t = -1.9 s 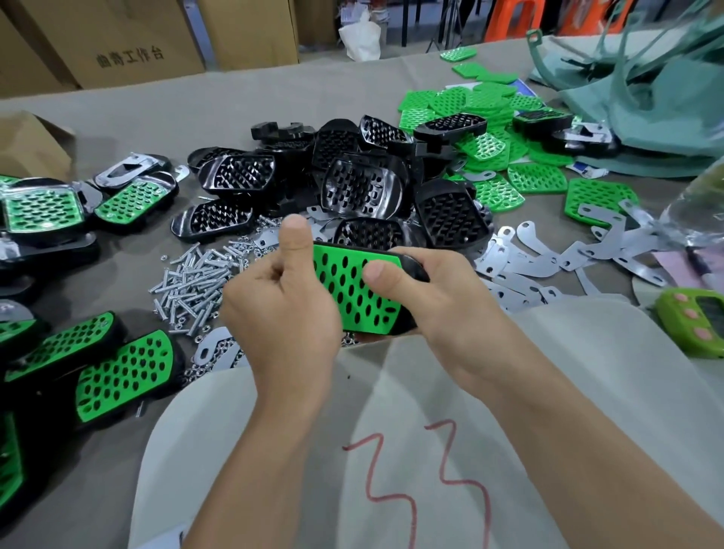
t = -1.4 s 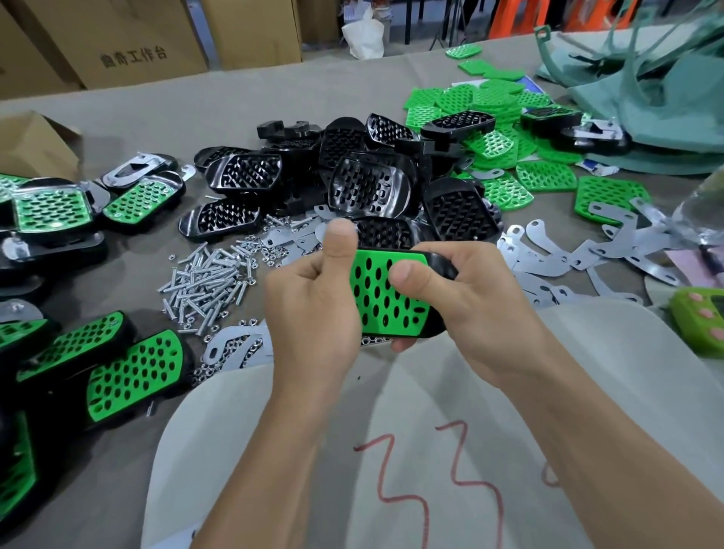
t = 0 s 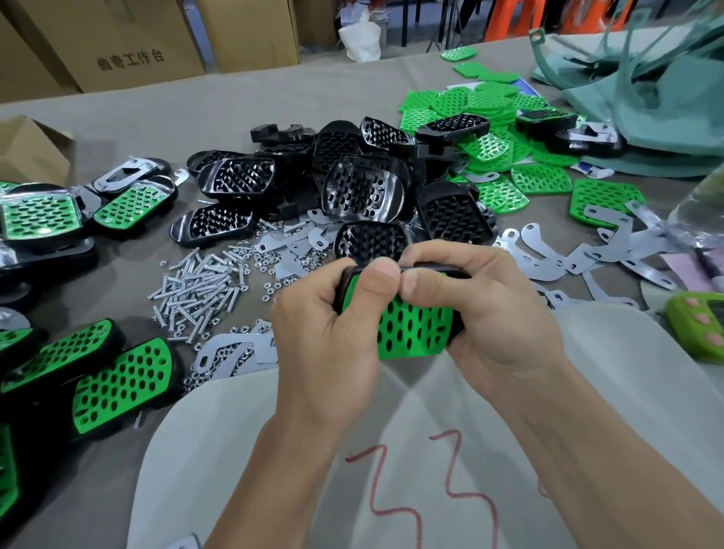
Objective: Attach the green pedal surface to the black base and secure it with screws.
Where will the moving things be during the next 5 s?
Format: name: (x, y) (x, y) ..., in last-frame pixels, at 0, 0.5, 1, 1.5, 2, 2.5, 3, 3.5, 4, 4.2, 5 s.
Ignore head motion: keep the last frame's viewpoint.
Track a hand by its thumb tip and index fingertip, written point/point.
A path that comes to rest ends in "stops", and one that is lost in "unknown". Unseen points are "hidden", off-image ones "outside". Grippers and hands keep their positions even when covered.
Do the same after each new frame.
black pedal with green perforated surface: (402, 311) (417, 300) (420, 308) (417, 308) (419, 308) (417, 306) (415, 303) (413, 291) (414, 298) (413, 297) (408, 282)
left hand: (391, 257)/(366, 314) (383, 274)/(405, 265) (397, 288)/(414, 279) (391, 342)/(412, 284) (393, 348)/(410, 283) (402, 344)/(405, 253) (414, 336)/(381, 235) (446, 327)/(414, 257) (398, 339)/(411, 265) (397, 333)/(415, 264) (398, 315)/(382, 256)
right hand: (391, 292)/(397, 276) (405, 279)/(417, 265) (408, 292)/(414, 273) (406, 286)/(410, 275) (412, 280)/(407, 274) (407, 280)/(406, 273) (406, 273)/(409, 269) (406, 264)/(402, 265) (402, 267)/(407, 267) (401, 264)/(408, 262) (421, 317)/(414, 237)

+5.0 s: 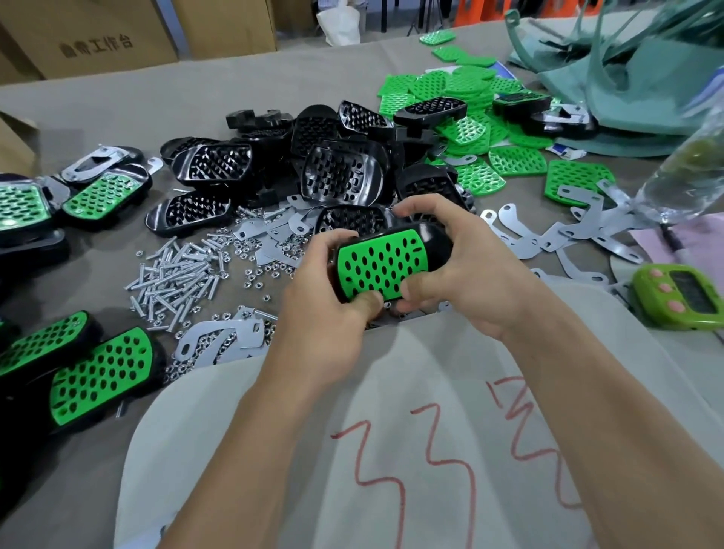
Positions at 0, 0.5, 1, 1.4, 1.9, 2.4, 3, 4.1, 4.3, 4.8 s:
black pedal with green perforated surface: (388, 263) (380, 253) (377, 252) (376, 254) (373, 247) (380, 256) (374, 258) (356, 268) (359, 267) (368, 262)
left hand: (379, 296)/(362, 238) (372, 288)/(356, 247) (365, 281)/(359, 240) (361, 280)/(353, 251) (360, 278)/(347, 252) (370, 285)/(353, 256) (372, 253)/(373, 223) (356, 255)/(351, 243) (354, 256)/(355, 237) (353, 284)/(359, 234)
right hand: (402, 297)/(393, 219) (388, 285)/(393, 234) (379, 247)/(385, 238) (373, 243)/(378, 236) (384, 225)/(380, 212) (388, 233)/(385, 231) (383, 230)/(377, 232) (374, 246)/(357, 241) (382, 239)/(363, 238) (395, 259)/(374, 220)

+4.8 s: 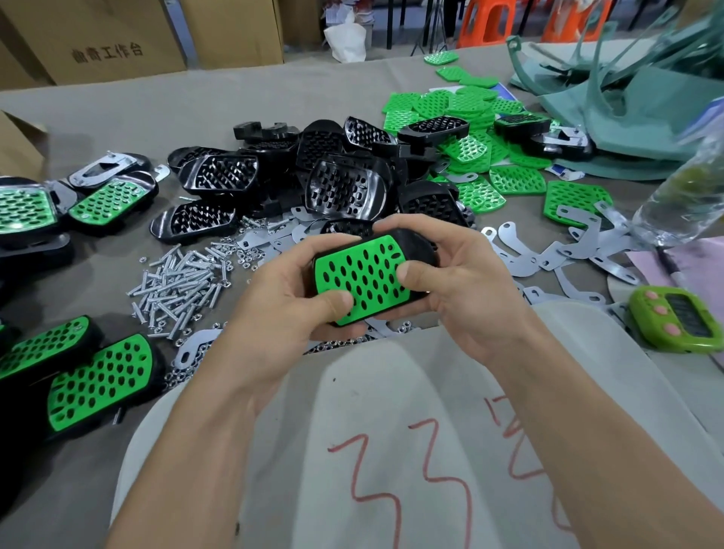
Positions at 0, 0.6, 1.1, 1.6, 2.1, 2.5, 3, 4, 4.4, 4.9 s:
black pedal with green perforated surface: (370, 276) (371, 272) (375, 272) (364, 278) (374, 275) (373, 285) (379, 296) (368, 262) (369, 274) (369, 294)
left hand: (354, 298)/(362, 249) (352, 319)/(346, 234) (367, 317)/(362, 241) (344, 309)/(357, 267) (375, 286)/(378, 254) (368, 290)/(373, 259) (384, 281)/(397, 270) (345, 259)/(342, 230) (356, 266)/(363, 232) (349, 260)/(369, 235)
right hand: (396, 274)/(377, 235) (394, 274)/(378, 235) (393, 296)/(380, 239) (375, 273)/(363, 259) (383, 248)/(380, 254) (381, 254)/(378, 263) (385, 278)/(374, 263) (387, 256)/(378, 248) (376, 254)/(367, 264) (367, 249)/(358, 256)

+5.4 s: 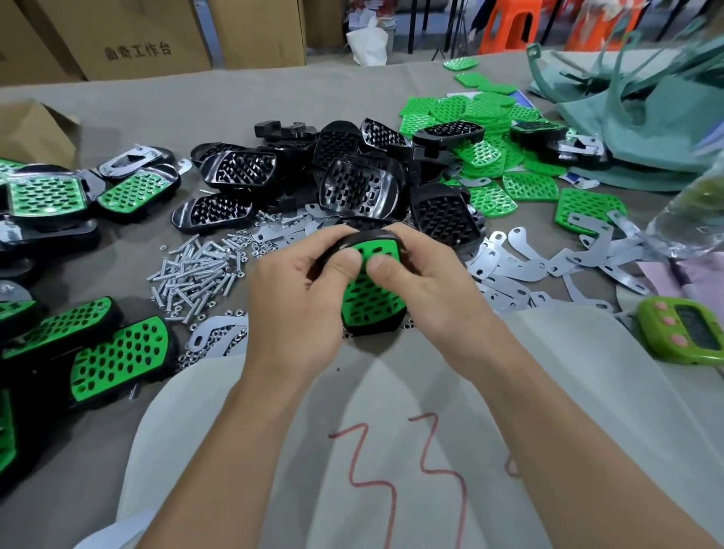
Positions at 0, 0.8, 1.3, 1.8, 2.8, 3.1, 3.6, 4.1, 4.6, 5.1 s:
black pedal with green perforated surface: (366, 283) (353, 247) (349, 255) (338, 263) (369, 300) (373, 299) (375, 271) (374, 266) (287, 231) (150, 206)
left hand: (351, 249)/(374, 233) (310, 231)/(318, 206) (312, 215)/(330, 214) (329, 222)/(336, 229) (361, 251)/(366, 272) (358, 257)/(374, 274) (340, 243)/(355, 245) (347, 283)/(349, 236) (253, 231)/(265, 218) (125, 230)/(129, 213)
right hand: (368, 261)/(356, 256) (369, 267)/(373, 273) (369, 269)/(387, 282) (362, 277)/(376, 285) (366, 262)/(414, 298) (369, 271)/(382, 298) (374, 301)/(374, 241) (387, 272)/(377, 239) (359, 229)/(337, 225) (209, 270)/(211, 267)

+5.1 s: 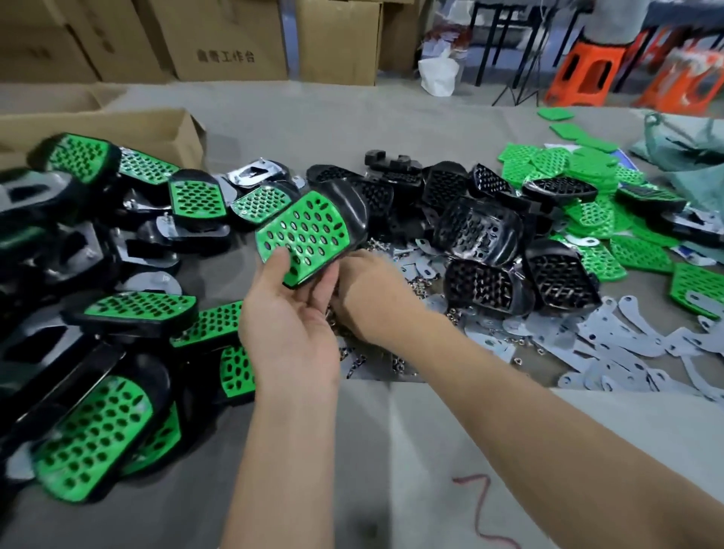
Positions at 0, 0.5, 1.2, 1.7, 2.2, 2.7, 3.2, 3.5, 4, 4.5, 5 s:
black pedal with green perforated surface: (311, 232) (368, 253) (449, 270) (449, 272) (448, 274) (456, 273) (471, 275) (472, 302) (470, 311) (457, 304) (464, 283)
left hand: (290, 250)/(292, 235) (342, 269)/(342, 250) (438, 285)/(455, 252) (437, 294)/(454, 245) (437, 293)/(460, 246) (444, 295)/(443, 233) (445, 306)/(478, 247) (444, 295)/(432, 254) (439, 290)/(451, 267) (434, 283)/(436, 265) (456, 279)/(449, 219)
right hand: (330, 290)/(331, 287) (412, 288)/(414, 279) (448, 284)/(458, 279) (460, 281)/(464, 271) (465, 285)/(465, 293) (463, 281)/(467, 282) (458, 299)/(491, 247) (442, 303)/(454, 286) (460, 278)/(443, 280) (453, 270)/(463, 273) (473, 271)/(490, 313)

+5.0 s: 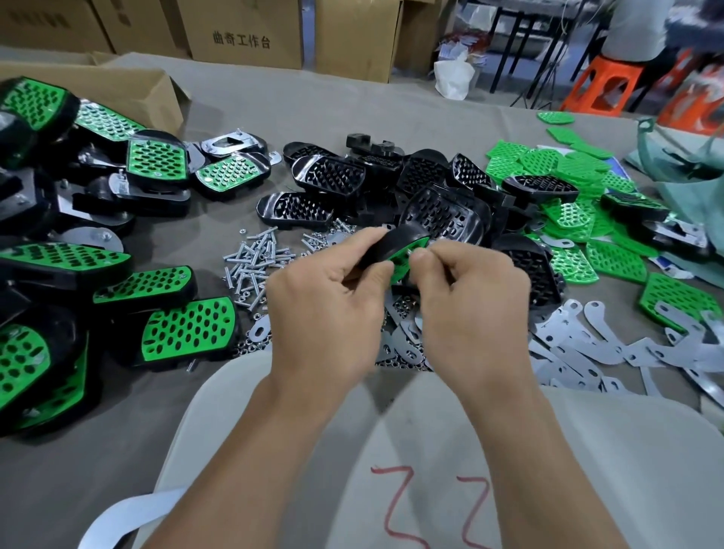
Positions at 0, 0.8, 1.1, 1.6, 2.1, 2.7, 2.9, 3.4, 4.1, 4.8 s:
black pedal with green perforated surface: (398, 258) (388, 262) (373, 255) (399, 288) (400, 294) (392, 288) (394, 289) (405, 270) (397, 263) (391, 255)
silver screw: hidden (388, 261) (406, 243) (411, 242) (408, 250) (405, 264) (409, 268) (423, 274) (408, 267) hidden
left hand: (393, 254)/(383, 185) (375, 258)/(386, 236) (338, 238)/(344, 222) (366, 256)/(373, 242) (376, 260)/(374, 242) (384, 279)/(400, 238) (390, 282)/(412, 242) (410, 286)/(428, 252) (388, 276)/(406, 223) (386, 271)/(402, 216)
right hand: (419, 251)/(431, 296) (393, 267)/(393, 291) (414, 254)/(404, 247) (422, 239)/(426, 246) (422, 244)/(425, 251) (421, 274)/(417, 271) (424, 282)/(420, 280) (430, 287)/(439, 287) (408, 282)/(423, 283) (404, 283)/(410, 297)

